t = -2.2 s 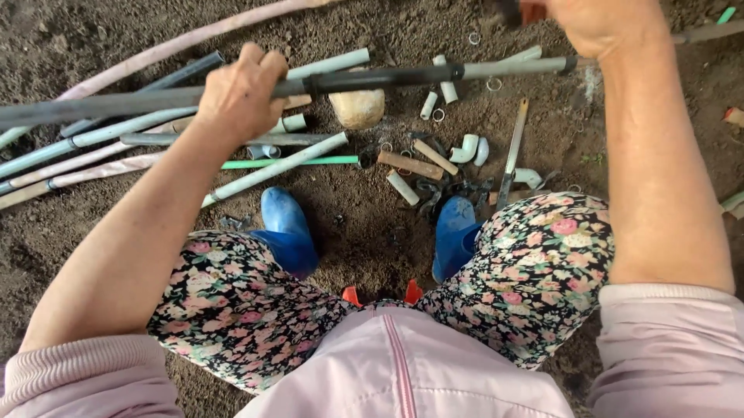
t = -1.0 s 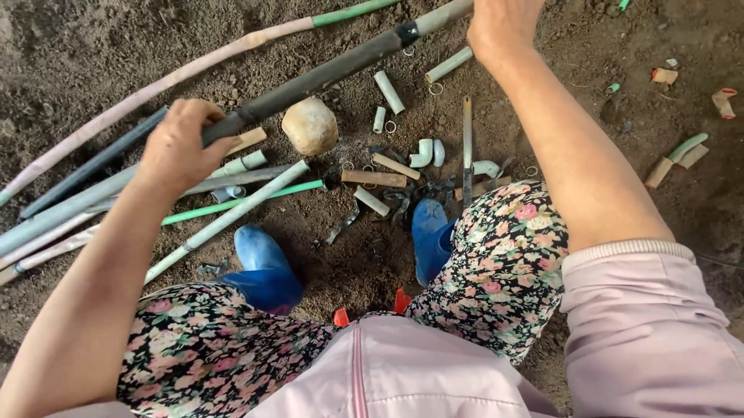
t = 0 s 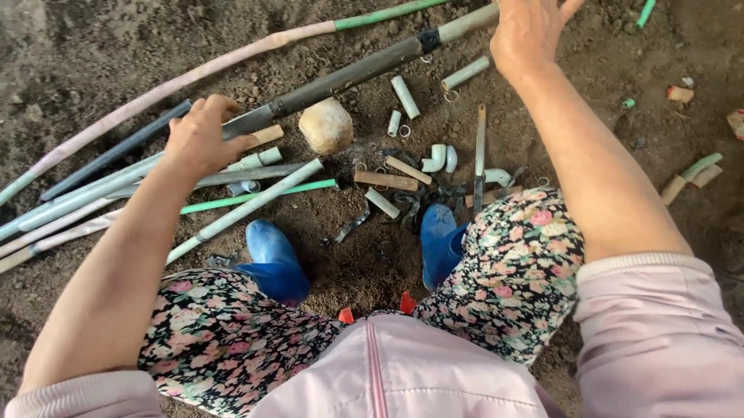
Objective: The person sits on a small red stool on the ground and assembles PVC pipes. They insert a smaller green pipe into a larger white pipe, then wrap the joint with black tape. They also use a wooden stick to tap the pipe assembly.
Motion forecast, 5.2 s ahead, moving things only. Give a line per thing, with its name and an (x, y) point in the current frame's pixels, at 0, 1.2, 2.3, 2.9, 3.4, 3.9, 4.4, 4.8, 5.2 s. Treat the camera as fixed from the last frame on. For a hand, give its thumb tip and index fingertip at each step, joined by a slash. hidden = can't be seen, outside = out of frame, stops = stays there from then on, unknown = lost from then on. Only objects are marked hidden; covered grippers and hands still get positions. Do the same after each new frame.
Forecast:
grey pipe with a black middle section: (339, 79) (146, 188) (105, 171) (103, 245) (99, 202) (64, 167) (112, 154) (114, 172) (127, 182)
long brown wooden stick: hidden outside (531, 45) outside outside outside (563, 45) (549, 33) (546, 22)
black rubber tape strip: hidden (371, 31) (380, 73) (375, 36) (363, 45) (379, 45) (434, 65) (439, 56) (412, 77)
left hand: (251, 142)/(234, 110) (266, 120)/(264, 91) (267, 128)/(272, 103) (257, 143)/(256, 112) (251, 126)/(246, 95) (239, 110)/(257, 82) (285, 117)/(300, 93) (288, 125)/(302, 100) (285, 130)/(289, 98)
right hand: (522, 19)/outside (366, 54)/(365, 56) (417, 22)/(416, 24) (366, 65)/(365, 38) (367, 72)/(368, 77) (401, 8)/(400, 12) outside/(426, 15) outside/(440, 4) outside

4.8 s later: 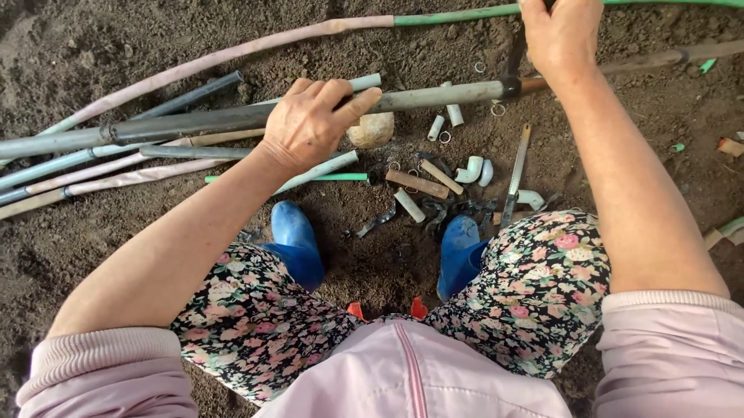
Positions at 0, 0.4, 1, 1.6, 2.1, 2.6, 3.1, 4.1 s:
grey pipe with a black middle section: (186, 123) (191, 135) (200, 174) (169, 138) (126, 129) (159, 130) (184, 150) (174, 104)
long brown wooden stick: (657, 58) (650, 46) (564, 18) outside (563, 9) (637, 23) outside (664, 17)
black rubber tape strip: (514, 64) (489, 80) (470, 16) (452, 18) (429, 10) (444, 29) (463, 31) (471, 47)
left hand: (356, 107)/(376, 84) (348, 111)/(360, 80) (333, 104)/(332, 67) (313, 83)/(304, 59) (278, 71)/(272, 43) (313, 98)/(300, 85) (329, 104)/(319, 85) (323, 94)/(323, 70)
right hand: outside/(528, 11) outside (466, 53)/outside (453, 59)/(457, 61) (460, 54)/(457, 58) outside (456, 71)/(482, 25) outside

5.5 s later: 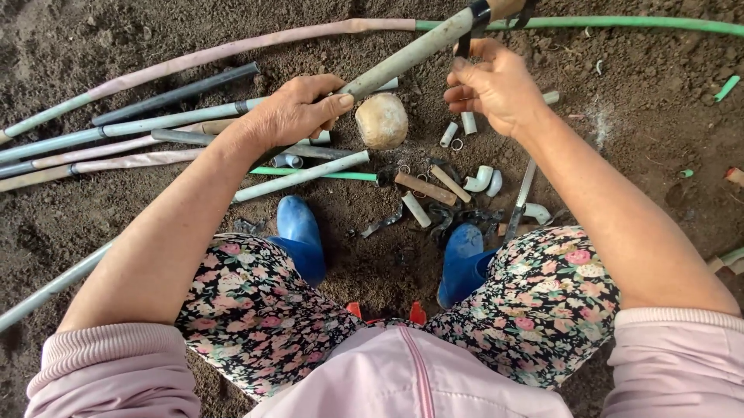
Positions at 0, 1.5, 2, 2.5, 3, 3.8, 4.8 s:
grey pipe with a black middle section: (215, 170) (171, 109) (183, 152) (183, 158) (156, 127) (166, 135) (209, 151)
long brown wooden stick: (511, 6) (610, 118) (545, 13) (567, 8) (450, 10) (452, 4) (604, 15)
black rubber tape strip: (471, 29) (464, 115) (482, 27) (483, 42) (469, 106) (386, 186) (386, 186)
left hand: (347, 101)/(346, 109) (348, 120)/(353, 99) (343, 101)/(340, 78) (348, 103)/(345, 86) (315, 83)/(305, 51) (308, 80)/(299, 55) (363, 115)/(339, 108)
right hand: (457, 64)/(458, 52) (510, 36)/(523, 43) (454, 86)/(497, 20) (459, 56)/(469, 62) (479, 86)/(475, 83) (479, 53)/(480, 56) outside

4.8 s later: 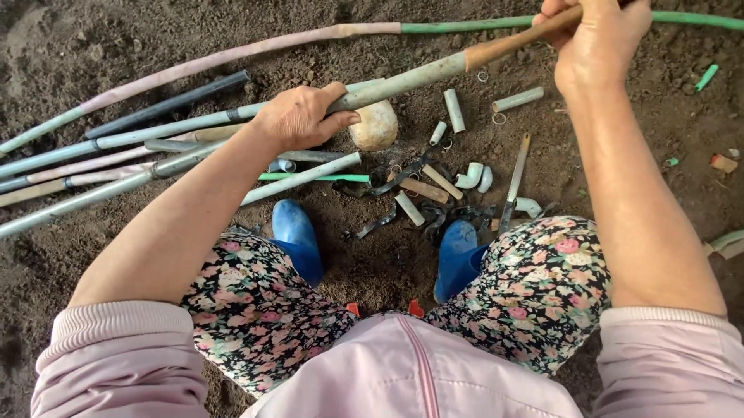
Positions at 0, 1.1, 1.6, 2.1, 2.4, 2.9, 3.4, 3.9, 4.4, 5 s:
grey pipe with a black middle section: (203, 153) (219, 126) (310, 98) (303, 96) (305, 94) (299, 79) (337, 76) (327, 114) (356, 71) (356, 71)
long brown wooden stick: (581, 14) (524, 131) stops
long pale blue-grey jointed pipe: (186, 125) (186, 125) (186, 125) (186, 125) (186, 125) (186, 125) (186, 125) (186, 125) (163, 35) (217, 106)
left hand: (355, 116)/(331, 109) (370, 117)/(360, 86) (286, 118)/(277, 65) (284, 100)/(271, 91) (289, 109)/(275, 95) (283, 103)/(272, 78) (261, 98)/(251, 80) (244, 165)/(238, 157) (276, 146)/(274, 135) (323, 144)/(322, 138)
right hand: outside (441, 95)/(444, 85) (479, 79)/(491, 71) (471, 109)/(490, 95) (487, 83)/(507, 85) (468, 86)/(490, 83) (510, 44)/(517, 41) (438, 86)/(455, 77) (385, 123)/(374, 88) (409, 152)/(418, 144)

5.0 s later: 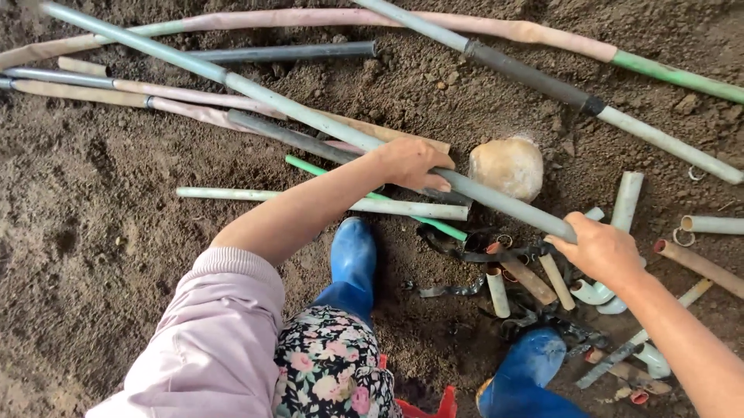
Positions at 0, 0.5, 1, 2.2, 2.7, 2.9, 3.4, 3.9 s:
long pale blue-grey jointed pipe: (337, 130) (429, 148) (462, 165) (597, 216) (582, 208) (585, 207) (635, 213) (639, 238)
black rubber tape strip: hidden (414, 152) (439, 164) (529, 200) (528, 197) (529, 198) (540, 205) (550, 201)
left hand: (449, 188)/(447, 168) (400, 158)/(402, 138) (429, 171)/(418, 151) (500, 205)/(506, 178) (500, 205)/(504, 177) (502, 204)/(503, 179) (517, 186)/(502, 176) (526, 202)/(502, 206)
right hand: (555, 240)/(574, 235) (569, 239)/(587, 226) (617, 230)/(635, 235) (538, 220)/(551, 188) (534, 203)/(535, 198) (537, 204)/(534, 203) (542, 229)/(537, 236) (594, 186)/(597, 180)

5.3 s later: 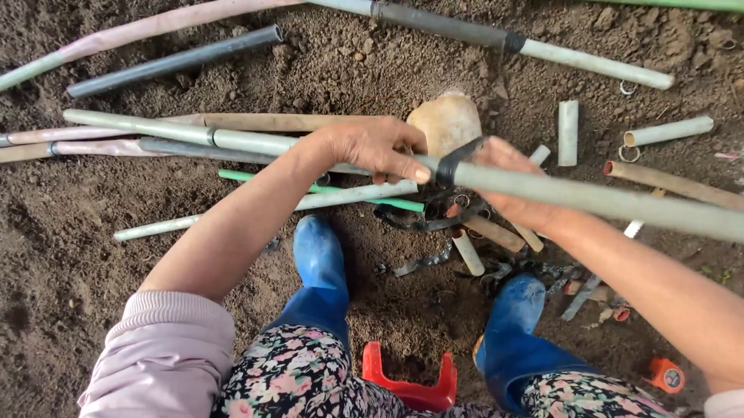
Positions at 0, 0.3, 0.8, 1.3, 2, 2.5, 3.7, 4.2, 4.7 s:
long pale blue-grey jointed pipe: (428, 168) (424, 139) (433, 161) (424, 146) (424, 133) (417, 157) (431, 166) (429, 140) (432, 131)
black rubber tape strip: (456, 160) (450, 131) (456, 143) (439, 168) (452, 147) (442, 163) (457, 163) (450, 141) (453, 142)
left hand: (430, 180)/(425, 163) (430, 158)/(422, 128) (436, 179)/(428, 149) (425, 141)/(413, 140) (429, 118)/(413, 135) (422, 186)/(415, 150) (440, 153)/(438, 156) (432, 155)/(433, 123) (432, 142)/(427, 117)
right hand: (464, 176)/(472, 182) (453, 223)/(454, 217) (449, 120)/(449, 92) (434, 219)/(427, 210) (440, 198)/(442, 194) (533, 130)/(536, 134) (477, 133)/(472, 137) (438, 149)/(464, 138) (437, 174)/(440, 171)

